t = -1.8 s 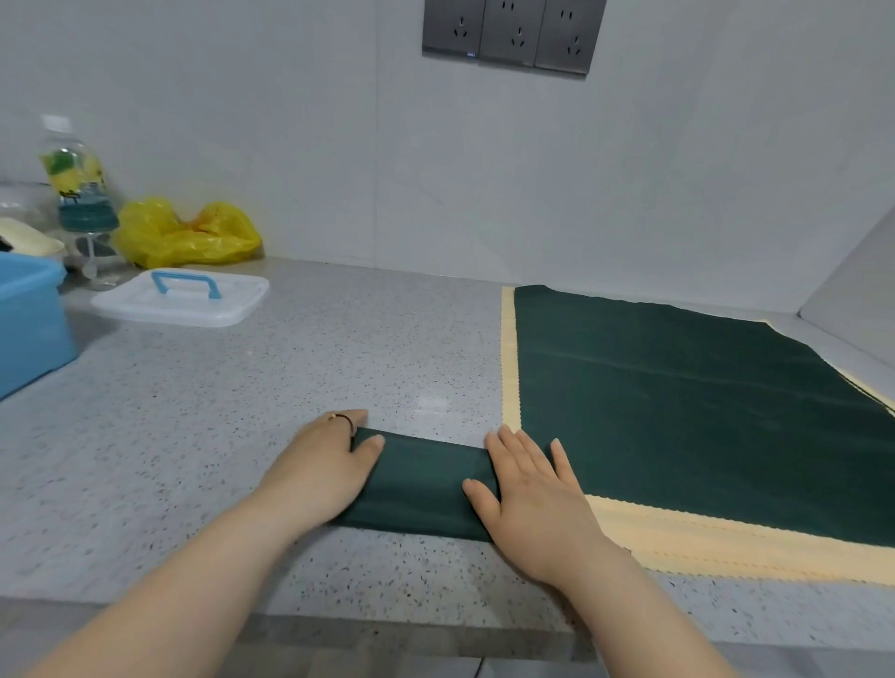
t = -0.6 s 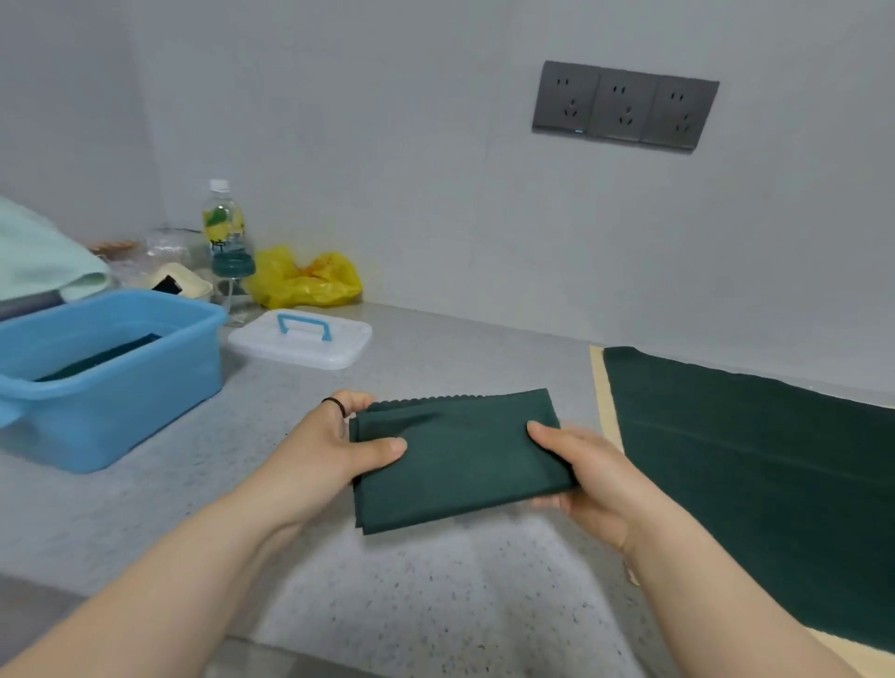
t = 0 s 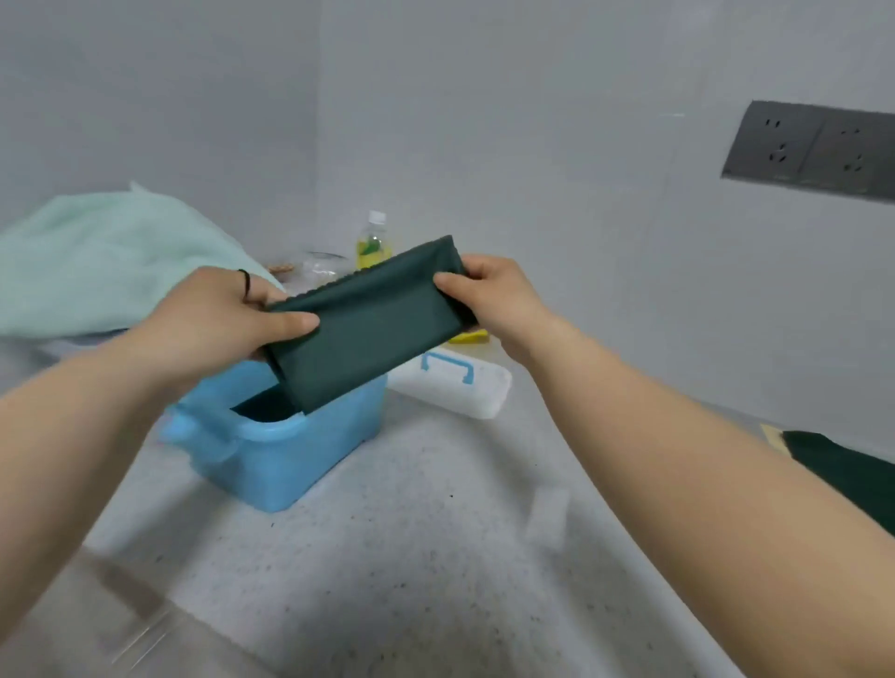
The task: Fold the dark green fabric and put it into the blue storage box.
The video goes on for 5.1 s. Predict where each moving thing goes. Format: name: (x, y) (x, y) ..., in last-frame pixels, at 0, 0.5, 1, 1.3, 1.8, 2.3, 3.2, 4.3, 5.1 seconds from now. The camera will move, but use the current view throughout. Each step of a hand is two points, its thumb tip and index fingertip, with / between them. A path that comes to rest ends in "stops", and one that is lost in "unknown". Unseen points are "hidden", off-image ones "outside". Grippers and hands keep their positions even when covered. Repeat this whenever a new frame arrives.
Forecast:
dark green fabric: (371, 326) (298, 368) (292, 390) (287, 407) (293, 399) (307, 406) hidden hidden hidden
dark green fabric: (853, 472) (853, 472) (853, 472) (853, 472) (853, 472) (853, 472) outside outside outside
left hand: (319, 319)/(302, 331) (266, 368)/(261, 353) (236, 418)/(227, 410) (237, 428)/(227, 427) (259, 406)/(242, 381) (534, 431)/(550, 437) (765, 658)/(755, 588) (777, 632)/(781, 619) outside
right hand: (437, 280)/(423, 279) (347, 331)/(354, 327) (342, 343)/(324, 337) (334, 384)/(321, 369) (335, 338)/(326, 342) (599, 427)/(592, 425) outside outside outside

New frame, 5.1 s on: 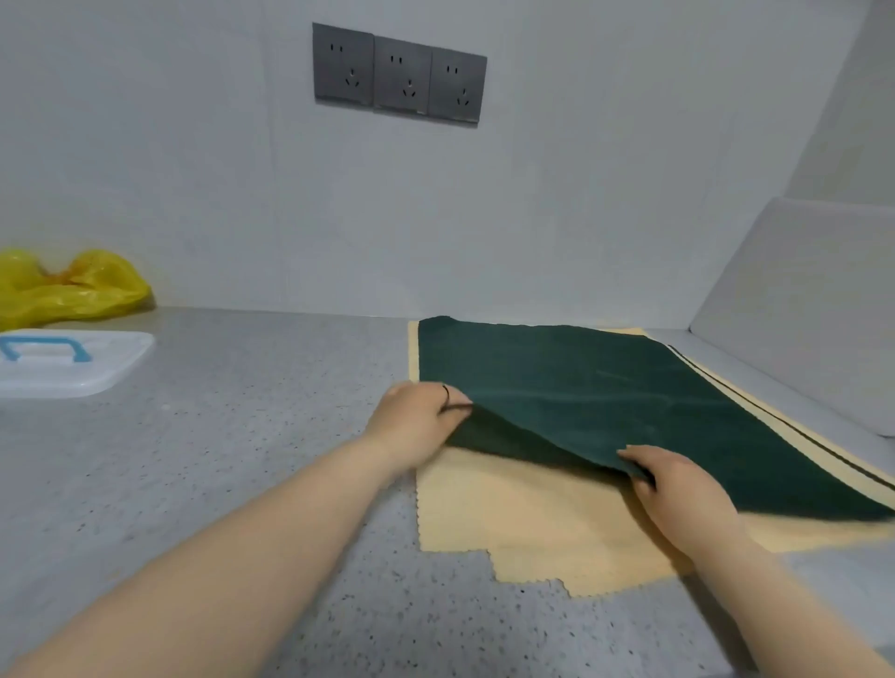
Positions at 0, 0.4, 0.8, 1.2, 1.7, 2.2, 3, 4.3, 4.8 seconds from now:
dark green fabric: (601, 398) (543, 408) (379, 458) (327, 520) (359, 504) (365, 469) (369, 471) (387, 463) (380, 460)
left hand: (465, 396)/(475, 394) (313, 375)/(335, 395) (50, 568)/(27, 614) (4, 604)/(29, 634) (121, 522)/(106, 549) (148, 452)/(92, 468) (161, 412)/(159, 400) (260, 497)/(251, 445) (210, 444)/(232, 425)
right hand: (631, 463)/(611, 438) (565, 469)/(540, 451) (452, 508)/(436, 499) (478, 580)/(495, 617) (582, 502)/(591, 509) (537, 413)/(528, 415) (551, 423)/(542, 424) (510, 467)/(530, 433) (522, 429)/(526, 408)

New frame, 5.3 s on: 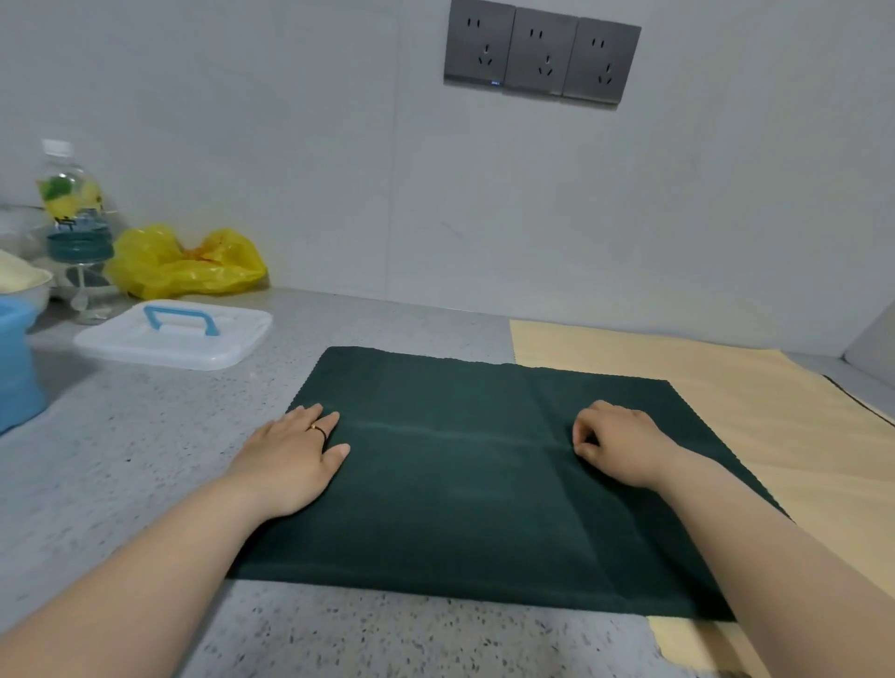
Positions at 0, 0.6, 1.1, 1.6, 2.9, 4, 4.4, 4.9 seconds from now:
dark green fabric: (482, 475) (487, 476) (488, 464) (501, 479) (466, 475) (511, 477) (540, 527) (520, 536)
left hand: (346, 432)/(337, 395) (348, 405)/(354, 384) (451, 469)/(461, 432) (451, 473)/(456, 428) (459, 478)/(464, 427) (355, 323)/(358, 322) (308, 461)/(336, 436) (287, 537)/(321, 497)
right hand: (572, 438)/(576, 447) (571, 421)/(573, 432) (494, 444)/(494, 396) (655, 517)/(656, 465) (540, 359)/(538, 356) (712, 389)/(716, 405) (790, 496)/(754, 481) (790, 592)/(744, 547)

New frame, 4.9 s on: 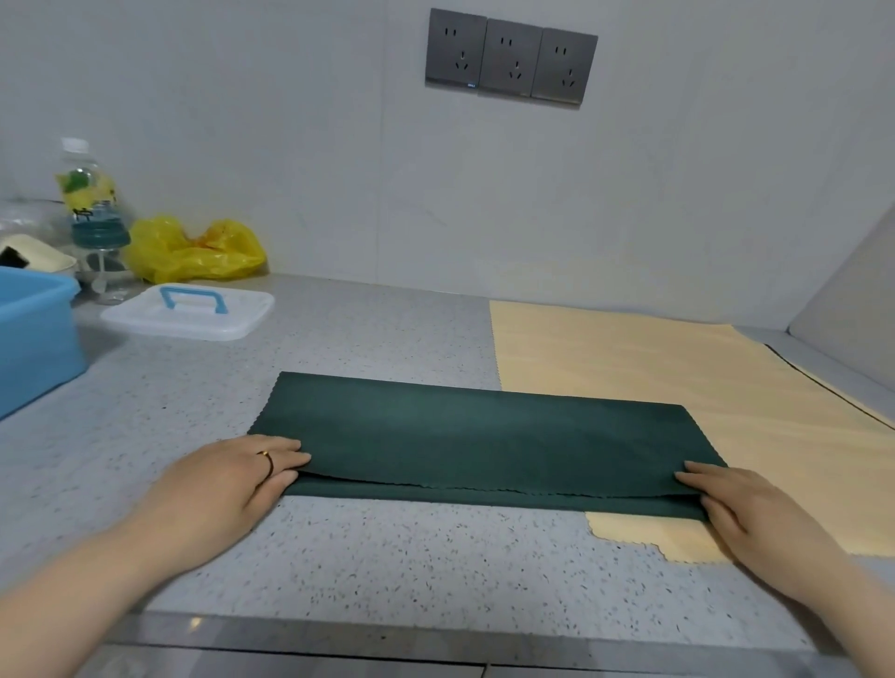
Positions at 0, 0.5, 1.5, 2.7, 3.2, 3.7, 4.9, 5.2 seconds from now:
dark green fabric: (482, 445) (475, 447) (468, 447) (479, 452) (479, 452) (479, 452) (434, 459) (423, 464)
left hand: (301, 455)/(327, 429) (447, 396)/(449, 369) (452, 418)/(451, 384) (402, 413)/(393, 375) (338, 411)/(327, 373) (319, 423)/(312, 381) (223, 395)/(202, 408) (273, 324)/(261, 337)
right hand: (697, 493)/(667, 465) (712, 533)/(688, 505) (702, 472)/(687, 467) (614, 418)/(632, 410) (608, 411)/(619, 382) (398, 434)/(403, 378) (342, 489)/(360, 403) (375, 448)/(397, 377)

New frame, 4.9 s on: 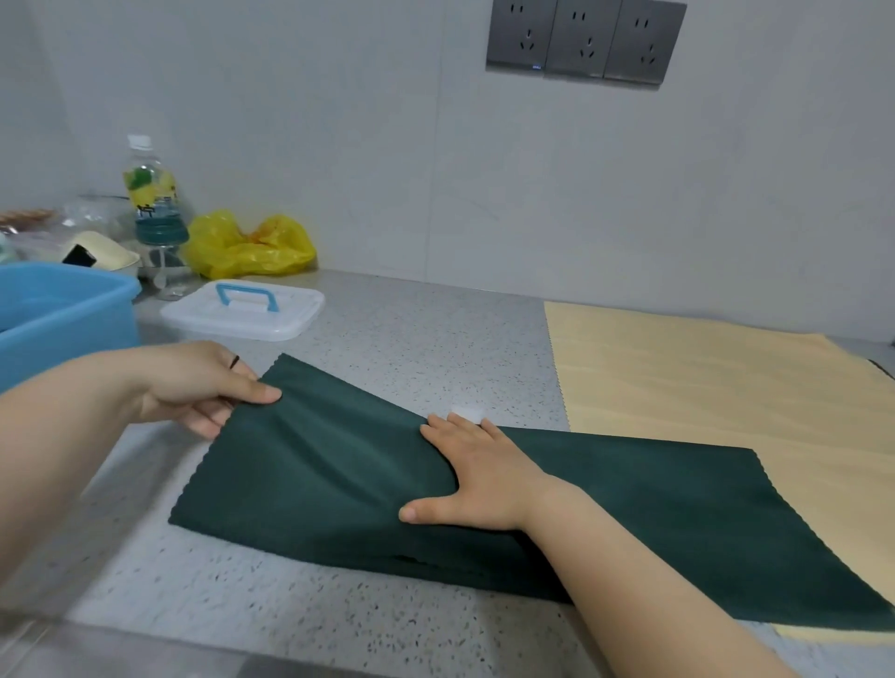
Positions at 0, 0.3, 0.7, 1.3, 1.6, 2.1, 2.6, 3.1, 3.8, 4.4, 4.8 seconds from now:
dark green fabric: (510, 503) (507, 520) (580, 515) (587, 516) (583, 515) (597, 521) (579, 520) (590, 518) (585, 508) (598, 511) (628, 492)
left hand: (276, 405)/(256, 421) (330, 335)/(317, 350) (557, 395)/(537, 395) (559, 487)/(552, 438) (544, 488)/(534, 431) (568, 535)/(540, 434) (471, 463)/(443, 407) (571, 518)/(542, 447) (614, 570)/(559, 463) (585, 492)/(560, 429) (593, 498)/(564, 428)
right hand: (396, 512)/(414, 416) (432, 470)/(454, 390) (606, 480)/(614, 431) (609, 481)/(616, 431) (609, 481)/(615, 431) (572, 443)/(553, 402) (539, 456)/(530, 417) (541, 456)/(529, 417) (705, 466)/(707, 435) (717, 432)/(721, 444) (647, 333)/(620, 327)

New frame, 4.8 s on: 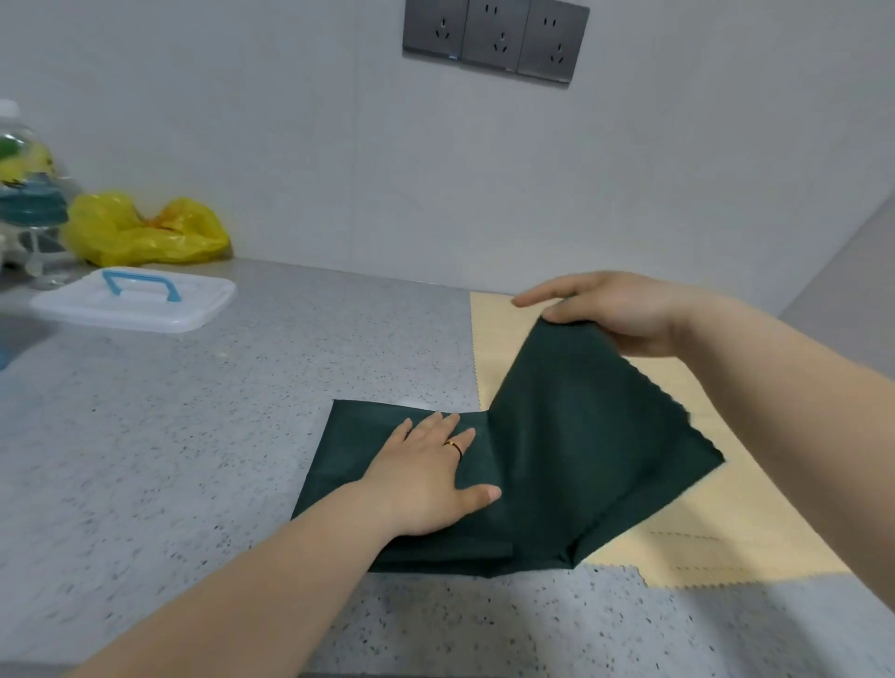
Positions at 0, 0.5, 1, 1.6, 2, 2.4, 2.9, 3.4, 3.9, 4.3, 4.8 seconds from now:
dark green fabric: (524, 468) (407, 491) (407, 481) (398, 478) (409, 476) (413, 479) (427, 488) (406, 488) (408, 476) (389, 474) (379, 528)
left hand: (495, 476)/(474, 412) (309, 442)/(334, 388) (331, 427)/(337, 400) (338, 434)/(323, 392) (375, 476)/(364, 416) (373, 481)/(366, 421) (424, 419)/(423, 383) (373, 428)/(363, 383) (426, 496)/(417, 428) (391, 500)/(369, 428) (387, 548)/(355, 564)
right hand: (540, 316)/(513, 310) (357, 385)/(356, 403) (461, 486)/(454, 432) (466, 533)/(420, 479) (439, 511)/(426, 502) (448, 432)/(453, 395) (448, 434)/(453, 397) (444, 436)/(450, 397) (447, 434)/(452, 394) (423, 473)/(421, 457) (390, 658)/(437, 483)

